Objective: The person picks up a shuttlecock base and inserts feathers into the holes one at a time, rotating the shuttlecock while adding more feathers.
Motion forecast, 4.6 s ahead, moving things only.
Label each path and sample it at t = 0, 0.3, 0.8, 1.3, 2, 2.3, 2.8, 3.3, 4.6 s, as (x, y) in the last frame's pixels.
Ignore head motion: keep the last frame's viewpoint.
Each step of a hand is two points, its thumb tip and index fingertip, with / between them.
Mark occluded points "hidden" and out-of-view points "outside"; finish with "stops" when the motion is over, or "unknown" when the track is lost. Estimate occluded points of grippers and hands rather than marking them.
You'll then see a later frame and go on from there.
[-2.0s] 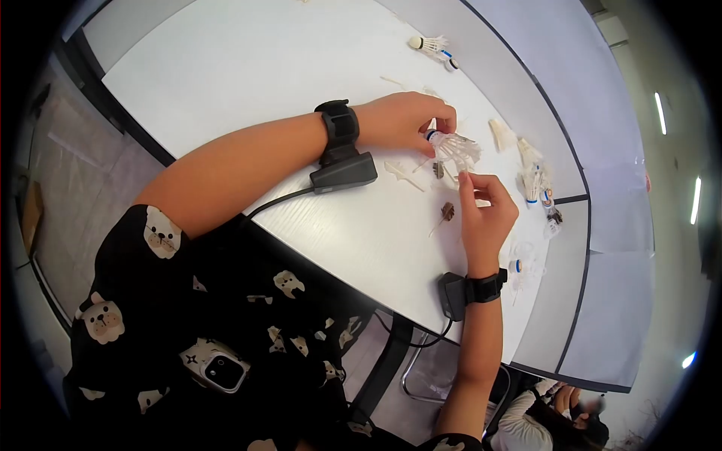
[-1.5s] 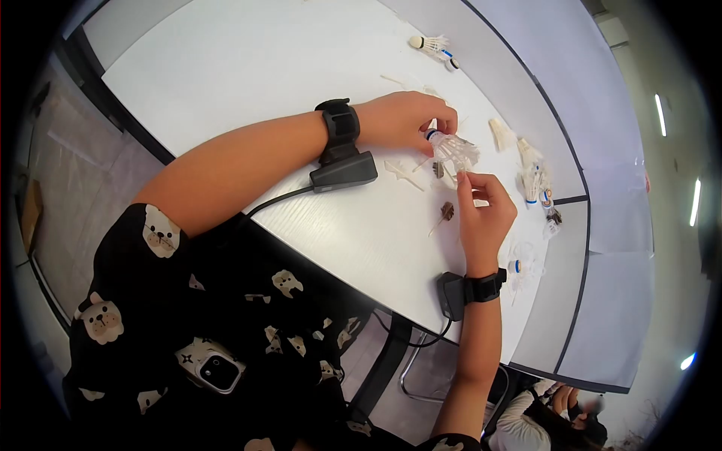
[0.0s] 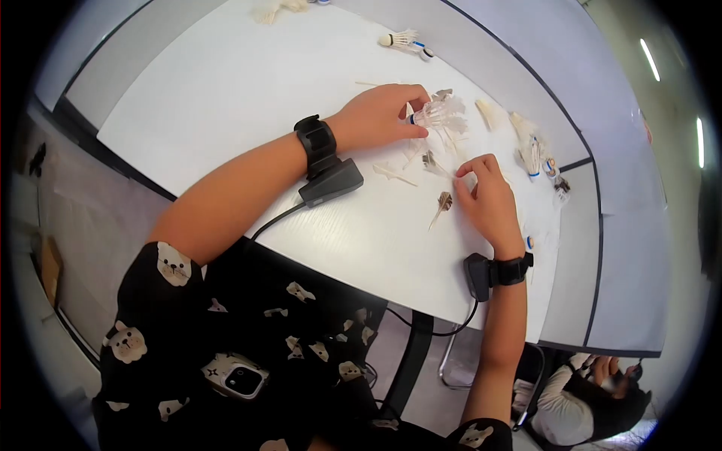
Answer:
white shuttlecock with blue band: (433, 114) (433, 115) (436, 111) (434, 115) (424, 127) (426, 131) (428, 134) stops
left hand: (424, 136)/(422, 112) (429, 134)/(426, 108) (428, 133)/(426, 105) (422, 132)/(424, 108) (418, 142)/(422, 115) (419, 146)/(424, 118) (418, 144)/(424, 122) (418, 143)/(426, 125) (422, 150)/(427, 127)
right hand: (461, 186)/(462, 173) (468, 176)/(473, 169) (474, 171)/(476, 151) (472, 166)/(468, 160) (462, 183)/(464, 196) (456, 181)/(457, 192) (453, 179)/(459, 193) (451, 182)/(452, 194) (450, 173)/(448, 186)

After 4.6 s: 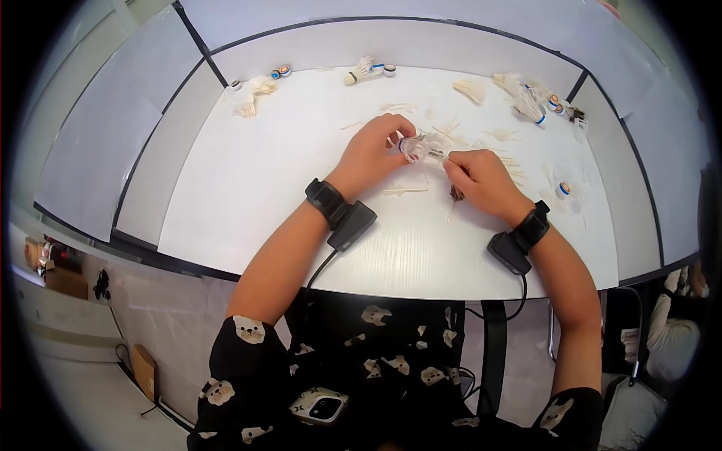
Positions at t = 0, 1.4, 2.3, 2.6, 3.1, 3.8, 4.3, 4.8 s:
white shuttlecock with blue band: (419, 147) (419, 149) (418, 150) (418, 151) (417, 144) (406, 122) (397, 118) (393, 116)
left hand: (415, 160)/(410, 139) (416, 161)/(411, 139) (415, 161)/(411, 140) (415, 163)/(411, 143) (411, 157)/(408, 136) (405, 143)/(399, 123) (397, 140)/(390, 120) (395, 139)/(387, 119)
right hand: (448, 167)/(455, 179) (439, 165)/(452, 185) (438, 165)/(448, 182) (438, 166)/(446, 180) (443, 160)/(458, 174) (485, 160)/(474, 143) (473, 148)/(467, 139) (477, 149)/(463, 139)

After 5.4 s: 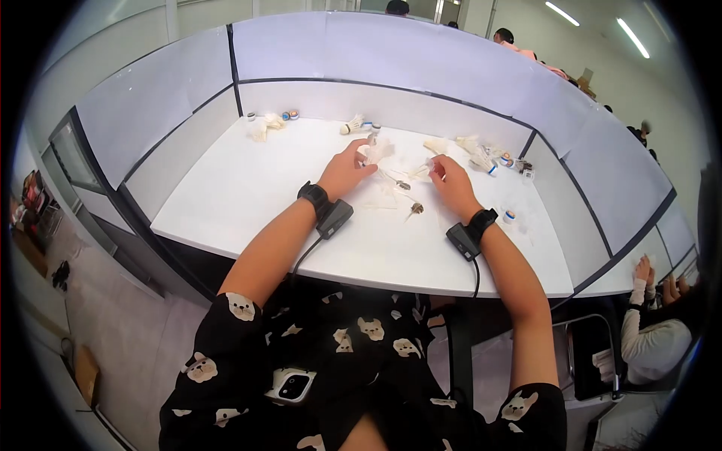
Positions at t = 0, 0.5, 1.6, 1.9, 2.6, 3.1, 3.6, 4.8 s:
white shuttlecock with blue band: (376, 151) (378, 154) (380, 167) (380, 168) (375, 171) (373, 165) (375, 162) (382, 165)
white feather: (423, 169) (421, 169) (408, 168) (399, 171) (399, 172) (409, 161) (400, 168) (398, 173)
left hand: (376, 169)/(368, 145) (377, 170)/(371, 149) (366, 174)/(365, 160) (365, 172)/(371, 160) (362, 176)/(367, 163) (367, 167)/(364, 162) (367, 171)/(366, 158) (373, 170)/(373, 161)
right hand: (432, 174)/(432, 163) (428, 175)/(423, 160) (415, 172)/(413, 161) (410, 173)/(406, 169) (408, 174)/(409, 173) (418, 166)/(417, 150) (404, 171)/(406, 176) (404, 187)/(408, 193)

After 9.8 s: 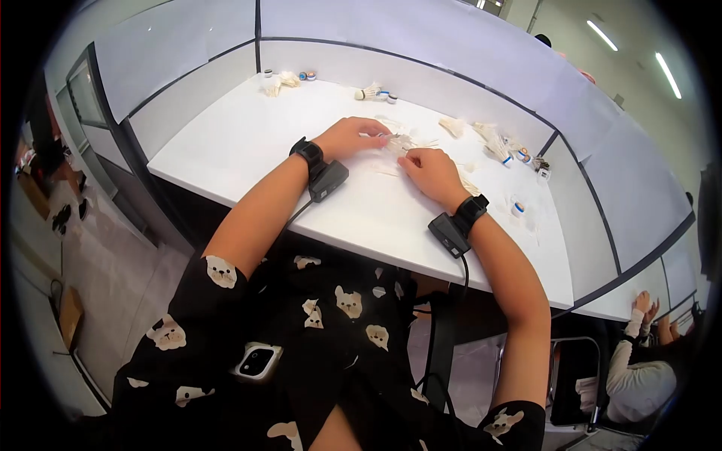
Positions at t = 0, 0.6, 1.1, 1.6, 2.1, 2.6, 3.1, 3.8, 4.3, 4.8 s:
white feather: (381, 171) (381, 171) (381, 171) (381, 171) (381, 171) (381, 171) (383, 172) (402, 151) (407, 141) (409, 132)
right hand: (402, 163)/(407, 167) (404, 159)/(409, 164) (405, 157)/(409, 161) (404, 157)/(409, 161) (402, 154)/(413, 161) (398, 176)/(398, 171) (406, 168)/(407, 166) (411, 157)/(412, 151) (413, 154)/(408, 128) (418, 133)/(424, 130)

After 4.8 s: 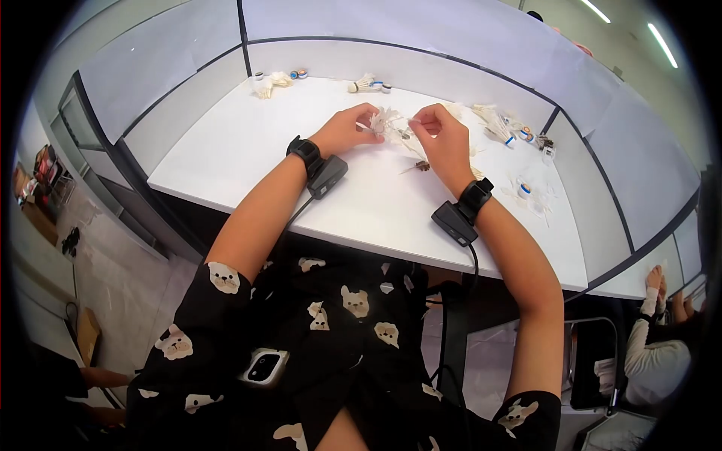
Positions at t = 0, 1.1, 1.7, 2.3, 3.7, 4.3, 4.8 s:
white feather: (405, 122) (399, 130) (398, 130) (401, 129) (401, 131) (398, 135) (409, 127)
right hand: (413, 123)/(419, 119) (408, 134)/(412, 133) (407, 137)/(410, 135) (409, 135)/(413, 133) (409, 135)/(414, 135) (406, 140)/(407, 137) (412, 134)/(415, 124)

